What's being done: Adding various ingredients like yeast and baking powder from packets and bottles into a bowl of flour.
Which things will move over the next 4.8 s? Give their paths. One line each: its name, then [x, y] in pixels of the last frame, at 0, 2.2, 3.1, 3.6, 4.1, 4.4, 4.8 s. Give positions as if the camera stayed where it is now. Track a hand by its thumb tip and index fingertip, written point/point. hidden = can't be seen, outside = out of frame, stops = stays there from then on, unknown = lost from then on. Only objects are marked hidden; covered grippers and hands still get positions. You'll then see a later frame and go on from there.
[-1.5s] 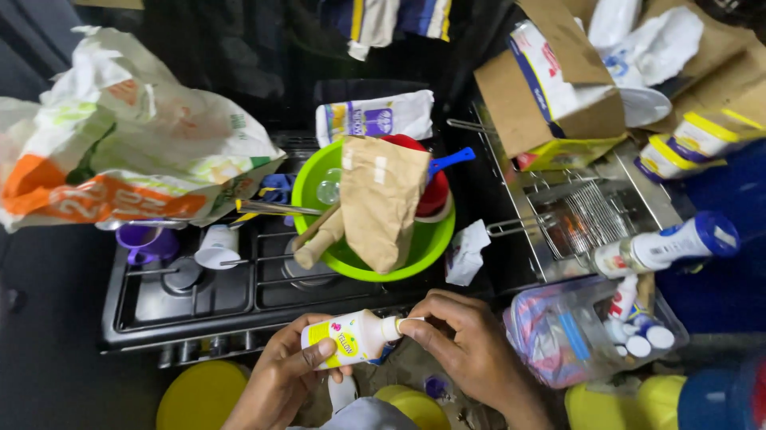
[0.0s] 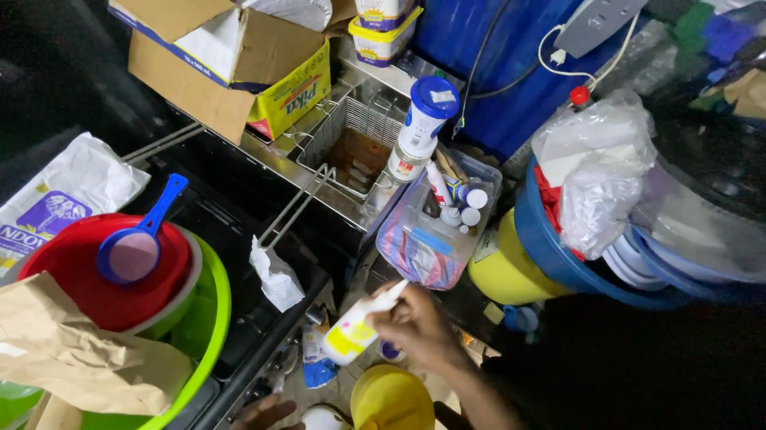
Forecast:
small white bottle with yellow label: [359, 326] [473, 181] stops
right hand: [374, 318]/[375, 299] [298, 419]/[315, 429] unknown

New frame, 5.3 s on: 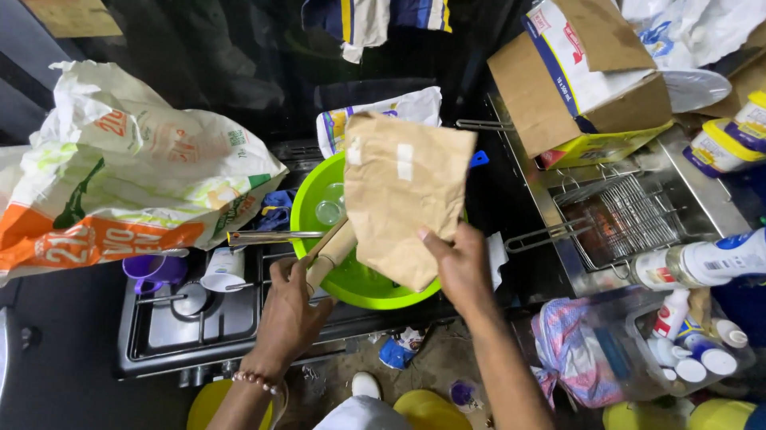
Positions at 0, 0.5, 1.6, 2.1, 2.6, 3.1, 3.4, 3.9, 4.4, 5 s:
brown paper bag: [402, 195] [403, 183] outside outside outside hidden hidden hidden hidden hidden
small metal ladle: hidden hidden [361, 271] [361, 271] [361, 271] [380, 251] hidden hidden hidden hidden
wooden rolling pin: [334, 252] [334, 252] [334, 252] [334, 252] [334, 252] [334, 252] [334, 252] [320, 245] [318, 238] [315, 234]
left hand: [334, 304]/[310, 256] [328, 263]/[304, 228] outside outside outside [238, 347]/[231, 320] [303, 316]/[296, 290] [290, 290]/[270, 266] [282, 271]/[263, 247] [278, 262]/[272, 247]
right hand: [419, 232]/[419, 220] [430, 219]/[429, 215] [348, 353]/[348, 342] unknown

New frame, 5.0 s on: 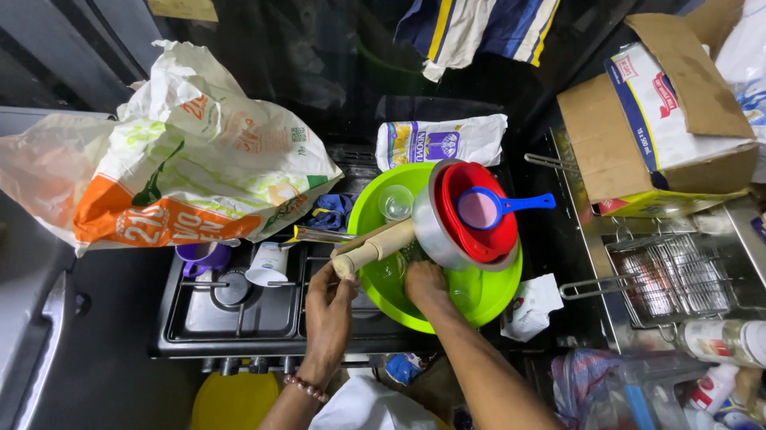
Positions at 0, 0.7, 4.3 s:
small metal ladle: hidden [409, 274] outside
left hand: [352, 276]/[340, 257] [345, 272]/[341, 257] outside/[314, 411]
right hand: [416, 283]/[416, 287] [408, 290]/[418, 289] outside

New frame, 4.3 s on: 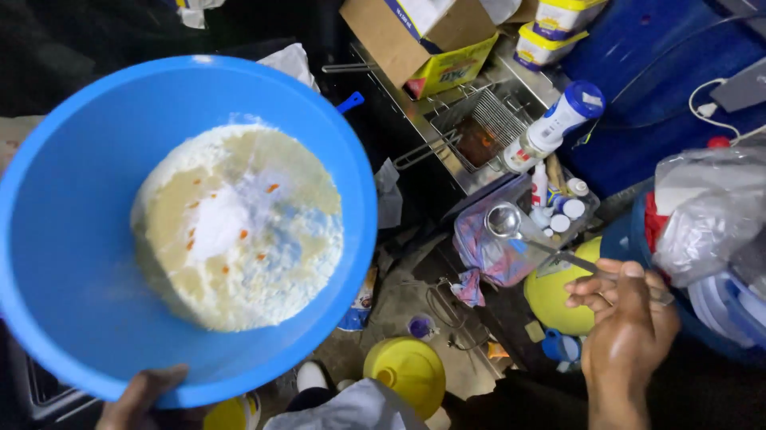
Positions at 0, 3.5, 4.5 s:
light blue bowl of flour: [189, 229] hidden [406, 114]
small metal ladle: [553, 250] [556, 34] outside
right hand: [628, 266]/[602, 264] [597, 14]/[578, 23] outside

